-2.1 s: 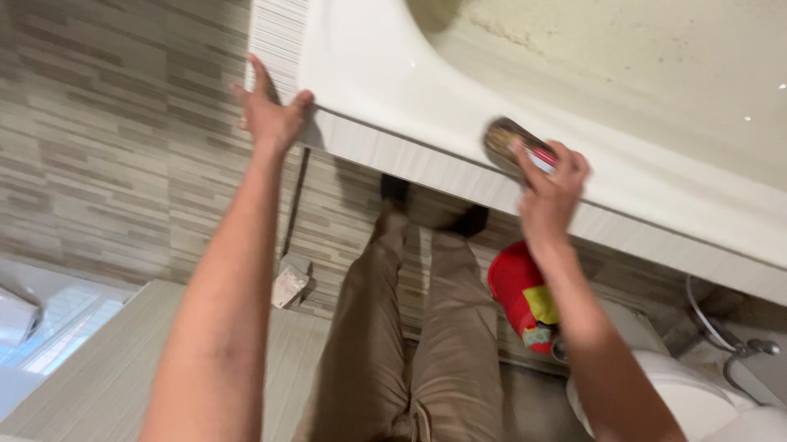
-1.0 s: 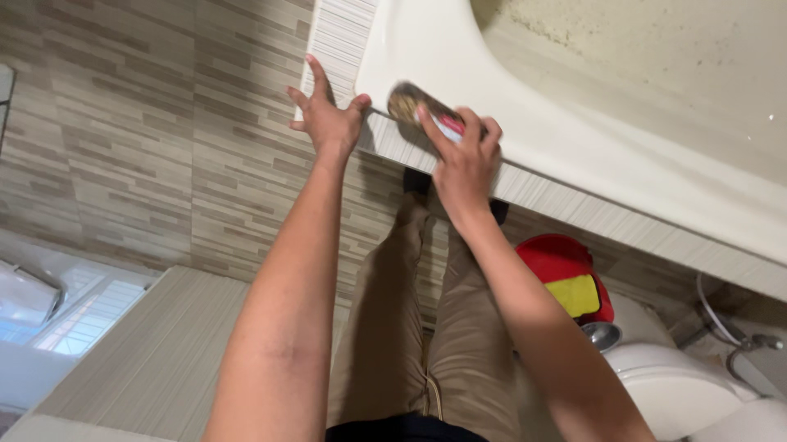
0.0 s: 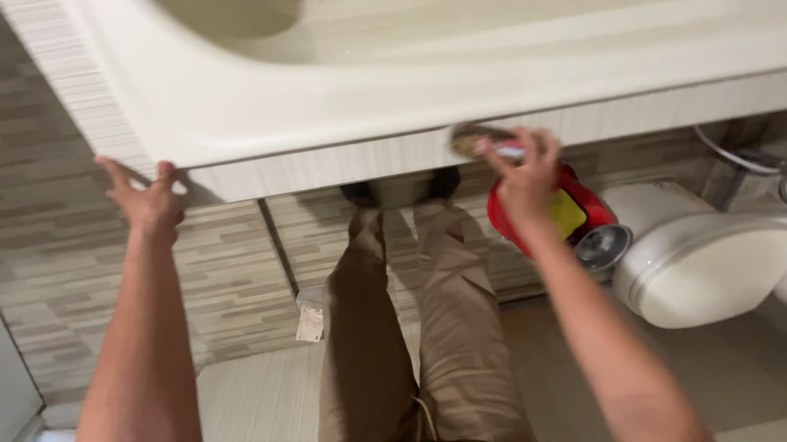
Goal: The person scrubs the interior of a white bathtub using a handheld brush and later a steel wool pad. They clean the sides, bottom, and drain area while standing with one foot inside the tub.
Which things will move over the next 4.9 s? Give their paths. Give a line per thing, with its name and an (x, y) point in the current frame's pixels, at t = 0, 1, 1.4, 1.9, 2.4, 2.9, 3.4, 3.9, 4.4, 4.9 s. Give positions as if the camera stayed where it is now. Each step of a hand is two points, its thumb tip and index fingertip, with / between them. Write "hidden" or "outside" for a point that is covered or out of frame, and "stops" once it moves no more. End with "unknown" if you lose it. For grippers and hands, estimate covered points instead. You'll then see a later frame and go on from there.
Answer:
wooden scrub brush with white bristles: (489, 142) (737, 115) (549, 152) (614, 122) (508, 123) (227, 200) (144, 222) (7, 96) outside (26, 105)
left hand: (172, 165)/(100, 163) (430, 157)/(341, 152) (432, 160)/(347, 153) (424, 159)/(333, 157) (341, 228)/(313, 205) (247, 306)/(231, 292) (139, 241)/(93, 230) (132, 244)/(103, 222) (63, 217)/(61, 193) outside
right hand: (521, 168)/(482, 146) (730, 130)/(745, 113) (580, 164)/(546, 157) (636, 134)/(606, 113) (536, 143)/(495, 126) (282, 212)/(219, 206) (163, 246)/(117, 198) (31, 132)/outside outside (27, 143)/(14, 68)

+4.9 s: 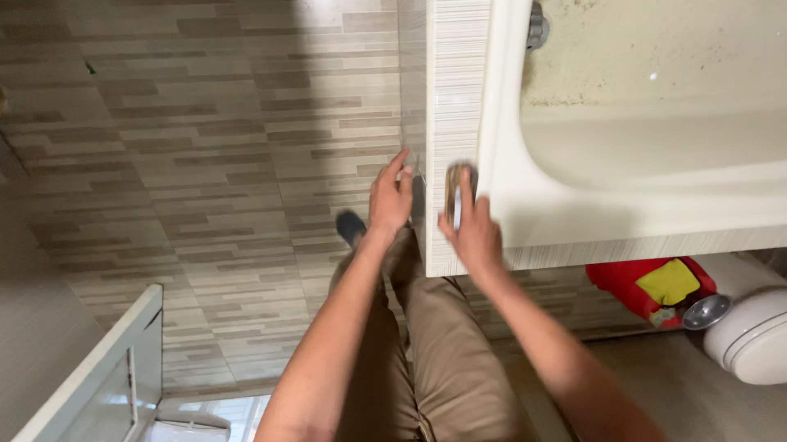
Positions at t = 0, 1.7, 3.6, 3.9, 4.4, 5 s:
wooden scrub brush with white bristles: (459, 196) outside outside (484, 106) outside (575, 248)
left hand: (408, 171)/(405, 152) (389, 46)/(394, 49) (388, 48)/(392, 53) (387, 48)/(391, 52) (387, 57)/(389, 67) (387, 73)/(393, 93)
right hand: (440, 219)/(470, 174) outside outside (463, 135)/(500, 72) (455, 34)/outside (549, 249)/(587, 242)

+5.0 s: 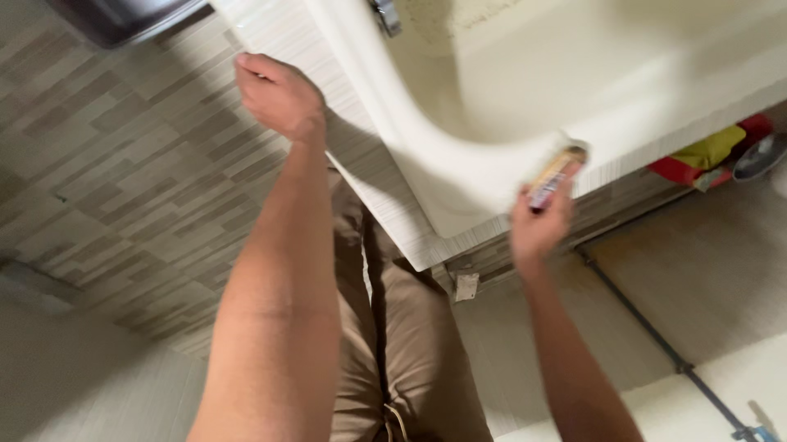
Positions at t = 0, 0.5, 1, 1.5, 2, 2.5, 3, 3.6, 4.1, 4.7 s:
wooden scrub brush with white bristles: (556, 178) (608, 154) (530, 195) (499, 153) (559, 129) (469, 101) (418, 9) (396, 4) (401, 7) (417, 20)
left hand: (244, 58)/(273, 73) (243, 35)/(246, 35) (416, 106)/(341, 101) (407, 112)/(323, 93) (411, 108)/(321, 88) (418, 111)/(322, 90) (413, 110)/(317, 84) (313, 10)/(256, 34) (307, 21)/(259, 30) (308, 14)/(255, 17)
right hand: (525, 186)/(569, 167) (578, 167)/(632, 140) (514, 218)/(538, 177) (485, 181)/(519, 133) (543, 145)/(557, 106) (459, 121)/(467, 80) (407, 1)/outside outside (417, 9)/outside (429, 18)/outside

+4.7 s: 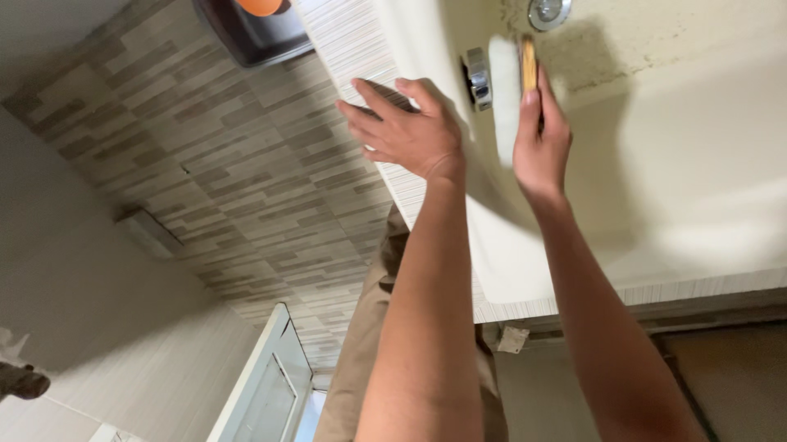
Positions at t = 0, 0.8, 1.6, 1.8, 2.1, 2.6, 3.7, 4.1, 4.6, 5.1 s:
wooden scrub brush with white bristles: (518, 91) (517, 43) (511, 62) (519, 115) (551, 172) (761, 221) (595, 228) (609, 238) (607, 248) (642, 242)
left hand: (403, 84)/(354, 81) (415, 77)/(364, 73) (404, 77)/(357, 77) (400, 80)/(356, 71) (448, 67)/(440, 27) (489, 100)/(471, 47) (467, 104)/(474, 25) (470, 97)/(492, 18) (502, 109)/(542, 24) (494, 93)/(533, 15)
right hand: (531, 93)/(539, 63) (529, 49)/(539, 12) (523, 55)/(532, 29) (530, 125)/(538, 95) (540, 188)/(549, 155) (725, 232)/(771, 210) (572, 238)/(603, 213) (583, 249)/(611, 220) (588, 254)/(619, 230) (615, 251)/(653, 231)

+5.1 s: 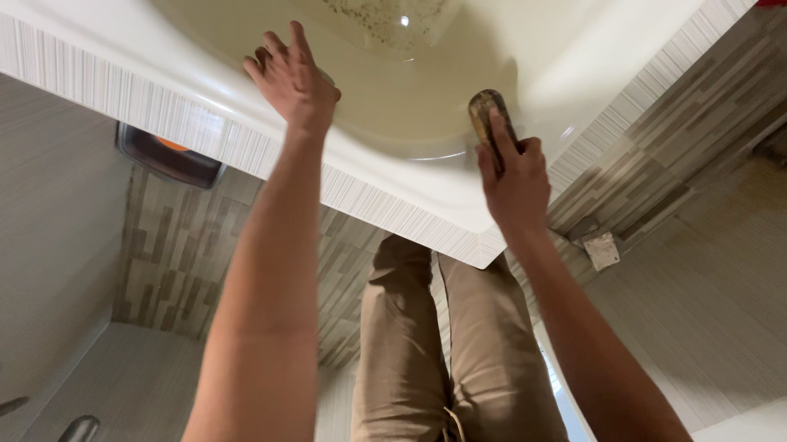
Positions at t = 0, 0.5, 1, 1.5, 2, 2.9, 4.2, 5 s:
wooden scrub brush with white bristles: (493, 129) (484, 144) (429, 178) (348, 207) (377, 251) (379, 245) (482, 169) (530, 195)
left hand: (314, 96)/(286, 28) (321, 99)/(281, 12) (337, 82)/(319, 27) (334, 242)/(313, 223) (288, 228)/(273, 217) (337, 266)/(342, 247) (282, 142)/(255, 152) (288, 142)/(260, 152)
right hand: (478, 151)/(493, 114) (476, 179)/(482, 133) (426, 206)/(426, 164) (359, 233)/(336, 202) (381, 271)/(365, 249) (381, 269)/(373, 250) (479, 190)/(486, 160) (526, 193)/(537, 167)

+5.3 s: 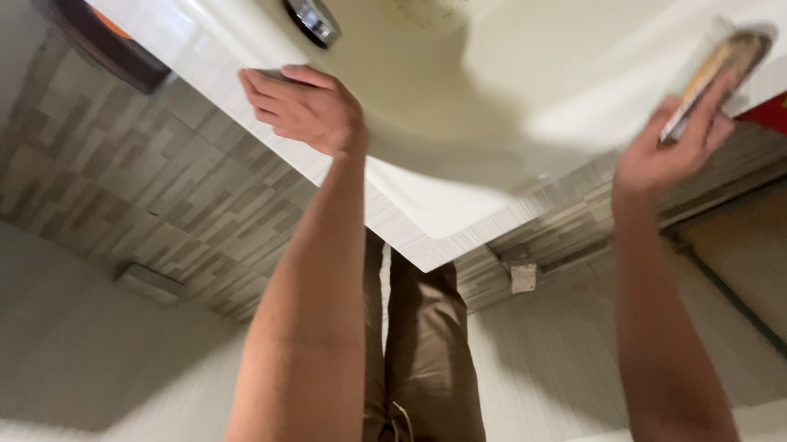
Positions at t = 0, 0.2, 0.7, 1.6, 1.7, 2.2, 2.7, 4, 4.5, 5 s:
wooden scrub brush with white bristles: (713, 81) (550, 112) (702, 42) (435, 143) (450, 139) (490, 142) (567, 141) outside outside hidden
left hand: (284, 69)/(244, 69) (274, 74)/(233, 76) (274, 83)/(236, 84) (253, 101)/(211, 102) (252, 101)/(210, 104) (251, 103)/(213, 105) (246, 102)/(209, 99) outside outside outside
right hand: (668, 101)/(710, 77) (533, 142)/(544, 115) (666, 71)/(708, 30) (431, 167)/(425, 129) (442, 164)/(443, 124) (485, 170)/(490, 124) (556, 164)/(564, 114) outside outside unknown

